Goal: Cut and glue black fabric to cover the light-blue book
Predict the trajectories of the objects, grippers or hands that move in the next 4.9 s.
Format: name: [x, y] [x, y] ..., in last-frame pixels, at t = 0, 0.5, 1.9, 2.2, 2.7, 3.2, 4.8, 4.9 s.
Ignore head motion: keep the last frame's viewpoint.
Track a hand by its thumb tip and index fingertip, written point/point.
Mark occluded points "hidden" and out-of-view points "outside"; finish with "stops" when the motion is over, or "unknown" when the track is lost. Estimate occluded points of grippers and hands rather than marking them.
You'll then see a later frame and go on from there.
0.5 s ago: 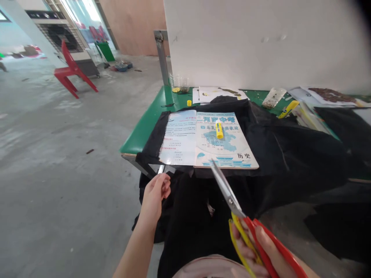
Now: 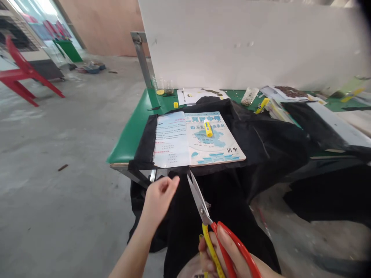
red and yellow scissors: hidden [221, 206] [201, 223] [201, 223] [201, 220] [202, 218] [189, 137] [181, 137]
black fabric: [252, 151] [252, 151] [251, 152] [251, 152] [251, 152] [251, 152] [248, 142] [246, 144]
left hand: [180, 181]/[171, 198] [230, 260]/outside [180, 171]/[177, 181] [181, 172]/[176, 182] [182, 172]/[177, 182] [182, 172]/[177, 182] [193, 172]/[190, 181] [194, 170]/[190, 181]

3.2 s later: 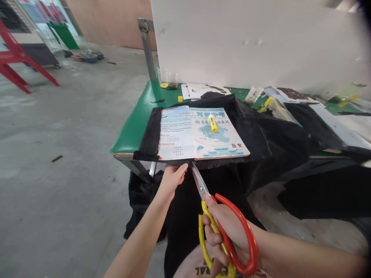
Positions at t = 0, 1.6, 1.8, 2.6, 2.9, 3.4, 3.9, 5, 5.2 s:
red and yellow scissors: [210, 207] [197, 130] [188, 130] [185, 133] [187, 133] [189, 130] [230, 139] [231, 131] [232, 132]
black fabric: [256, 148] [252, 139] [251, 141] [252, 141] [253, 142] [254, 144] [255, 152] [255, 148] [256, 148]
left hand: [189, 164]/[184, 174] [200, 164]/[196, 173] [201, 163]/[196, 173] [204, 162]/[198, 172] [205, 163]/[201, 173] [202, 167]/[199, 175] [205, 167]/[203, 172] [204, 161]/[197, 151] [200, 172]/[199, 160]
right hand: [208, 193]/[204, 221] [194, 140]/[203, 135] [186, 138]/[195, 131] [184, 142]/[192, 128] [184, 142]/[192, 128] [187, 137]/[194, 131] [236, 139]/[236, 131] [237, 134]/[235, 125] [237, 135]/[236, 125]

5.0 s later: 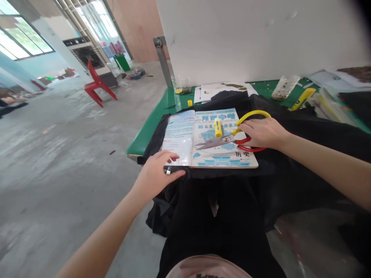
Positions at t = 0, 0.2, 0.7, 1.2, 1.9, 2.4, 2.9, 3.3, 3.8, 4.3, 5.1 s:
red and yellow scissors: [233, 138] [234, 139] [230, 151] [227, 160] [230, 178] [222, 176] [218, 176] [219, 173] [222, 172] [232, 141] [227, 145]
black fabric: [264, 161] [265, 162] [267, 169] [273, 180] [270, 156] [268, 159] [267, 158] [266, 158] [264, 158] [266, 182] [264, 171]
left hand: [184, 172]/[180, 160] [187, 181]/[187, 168] [190, 163]/[188, 166] [188, 163]/[187, 166] [187, 163]/[184, 166] [186, 165]/[185, 168] [184, 172]/[182, 175] [183, 174]/[182, 178] [167, 185]/[166, 190] [151, 195]/[158, 195] [172, 174]/[177, 162]
right hand: [239, 142]/[240, 131] [240, 143]/[240, 131] [236, 154]/[238, 143] [236, 164]/[235, 152] [237, 185]/[242, 173] [226, 183]/[232, 172] [224, 181]/[230, 173] [225, 178]/[230, 169] [221, 181]/[232, 169] [234, 151]/[244, 139] [232, 151]/[236, 145]

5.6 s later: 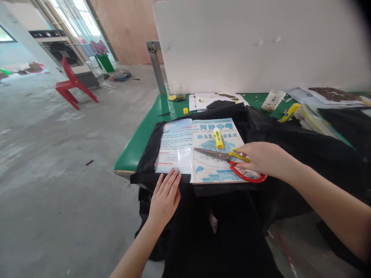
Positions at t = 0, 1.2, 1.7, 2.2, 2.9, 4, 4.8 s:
red and yellow scissors: [231, 158] [222, 155] stops
yellow glue stick: [219, 138] [141, 157] [131, 164] [134, 166] [141, 163] [186, 128] [170, 132]
black fabric: [272, 184] [245, 145] [240, 144] [242, 143] [243, 145] [253, 144] [253, 139]
left hand: [177, 189]/[183, 175] [153, 185]/[129, 179] [150, 184]/[132, 175] [137, 172]/[149, 175] [135, 173]/[148, 179] [147, 154]/[146, 164] [149, 150]/[150, 149]
right hand: [237, 161]/[240, 154] [136, 163]/[146, 159] [129, 172]/[139, 166] [130, 175]/[140, 170] [137, 169]/[148, 169] [179, 132]/[187, 137] [165, 128]/[167, 135]

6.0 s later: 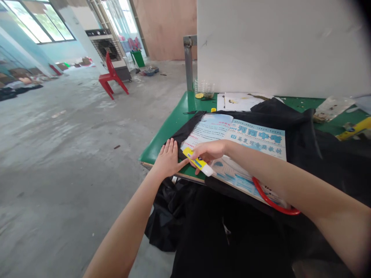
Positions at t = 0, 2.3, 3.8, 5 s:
yellow glue stick: [198, 162] hidden [166, 139] [166, 143]
black fabric: [304, 158] [308, 156] [292, 154] [277, 152]
light-blue book: [235, 154] [235, 154] [221, 149] [219, 148]
left hand: [188, 160]/[177, 142] [193, 143]/[187, 130] [156, 162]/[159, 155] [157, 170]/[162, 171]

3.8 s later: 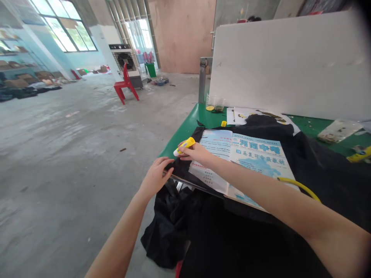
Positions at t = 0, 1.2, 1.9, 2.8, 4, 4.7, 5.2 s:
yellow glue stick: [184, 147] [182, 151] [183, 152] [169, 164] [171, 162] [171, 167] [175, 171]
black fabric: [307, 171] [294, 169] stops
left hand: [173, 168]/[176, 162] [174, 176]/[178, 178] [173, 177]/[177, 177] [167, 177]/[168, 178] [166, 178]/[166, 179] [164, 179]/[162, 182] [167, 177]/[166, 180]
right hand: [179, 149]/[178, 148] [178, 151]/[177, 151] [177, 150]/[180, 154] [165, 173]/[170, 168] [167, 172]/[171, 168] [169, 175]/[171, 170] [174, 180]/[175, 175]

